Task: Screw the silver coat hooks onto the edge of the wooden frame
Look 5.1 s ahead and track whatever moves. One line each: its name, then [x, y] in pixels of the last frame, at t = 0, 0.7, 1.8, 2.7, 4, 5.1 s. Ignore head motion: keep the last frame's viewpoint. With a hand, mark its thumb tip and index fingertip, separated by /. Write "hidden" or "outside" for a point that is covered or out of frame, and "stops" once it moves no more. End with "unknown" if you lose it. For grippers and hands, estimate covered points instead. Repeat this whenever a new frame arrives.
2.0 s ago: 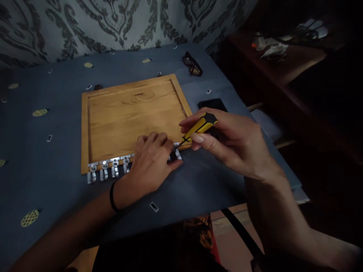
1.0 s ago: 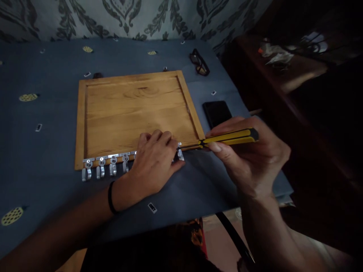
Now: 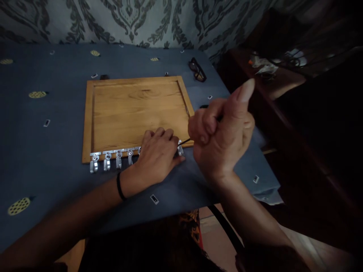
yellow and black screwdriver: [190, 139] [207, 136] [201, 133] [206, 126] [222, 120] [217, 138]
left hand: [182, 156]/[175, 147] [182, 156]/[174, 145] [171, 138]/[168, 134] [219, 133]/[212, 135] [248, 113]/[233, 125] [233, 86]/[227, 102]
right hand: [260, 67]/[218, 134] [221, 129]/[190, 123] [187, 142]/[175, 128] [180, 155]/[187, 151] [178, 153]/[178, 157] [178, 152]/[177, 156]

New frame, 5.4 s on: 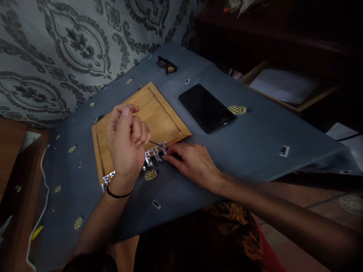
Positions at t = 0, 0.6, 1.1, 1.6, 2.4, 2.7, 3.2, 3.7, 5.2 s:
yellow and black screwdriver: [150, 141] [153, 143] [159, 143] [165, 140] [153, 140] [155, 141] [157, 140] [158, 137] [156, 142]
left hand: [133, 101]/[139, 118] [140, 111]/[142, 121] [153, 104]/[154, 116] [165, 102]/[168, 117] [128, 92]/[145, 113] [134, 92]/[149, 113] [145, 91]/[153, 109] [157, 97]/[162, 105] [134, 98]/[145, 117]

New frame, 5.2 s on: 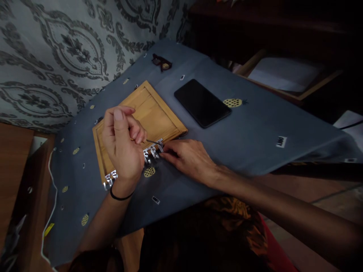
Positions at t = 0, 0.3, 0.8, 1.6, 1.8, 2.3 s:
yellow and black screwdriver: [145, 140] [142, 141] [147, 136] [129, 135] [127, 133] [121, 144]
left hand: [120, 99]/[134, 116] [136, 108]/[147, 123] [125, 106]/[137, 118] [135, 110]/[146, 127] [133, 106]/[142, 126] [82, 94]/[101, 129]

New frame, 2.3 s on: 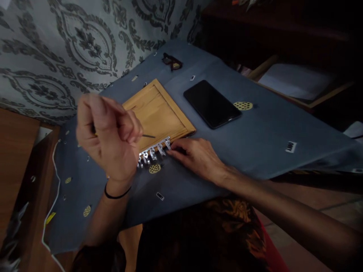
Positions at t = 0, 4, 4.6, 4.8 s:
yellow and black screwdriver: [142, 135] [83, 146] [113, 138] [115, 137]
left hand: [114, 83]/[124, 119] [80, 113]/[94, 139] [109, 116]/[120, 132] [111, 115]/[121, 132]
right hand: [170, 151]/[171, 152] [141, 233]/[146, 232] [136, 232]/[143, 231] [135, 232]/[142, 232]

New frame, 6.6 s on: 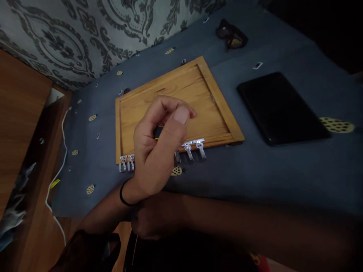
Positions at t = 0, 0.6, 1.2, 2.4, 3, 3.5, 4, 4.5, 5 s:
yellow and black screwdriver: [158, 132] [162, 126] [171, 149] [175, 152] [169, 147] [171, 148] [160, 131] [170, 125] [170, 123]
left hand: [195, 102]/[195, 121] [209, 85]/[202, 119] [180, 83]/[184, 123] [188, 94]/[190, 126] [162, 79]/[185, 123] [188, 96]/[195, 124] [190, 97]/[202, 125] [207, 99]/[221, 121] [219, 109]/[213, 126]

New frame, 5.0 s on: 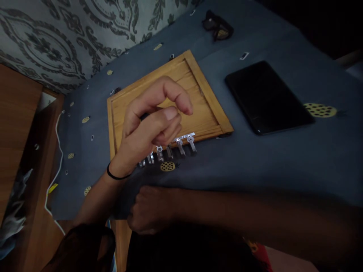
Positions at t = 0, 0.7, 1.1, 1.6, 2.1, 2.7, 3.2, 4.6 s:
yellow and black screwdriver: [146, 118] [156, 142] [133, 147] [73, 156] [73, 155] [69, 159] [50, 173] [47, 177]
left hand: [190, 100]/[187, 118] [145, 94]/[150, 107] [122, 105]/[121, 121] [64, 131]/[52, 139] [53, 141]/[47, 143] [52, 139]/[46, 145] [38, 148]/[18, 160] [39, 153]/[17, 162]
right hand: [133, 228]/[140, 222] [132, 228]/[139, 224] [135, 226]/[143, 223] [135, 229]/[145, 221] [132, 229]/[146, 221] [124, 218]/[141, 217] [122, 209]/[137, 212] [122, 206]/[137, 212]

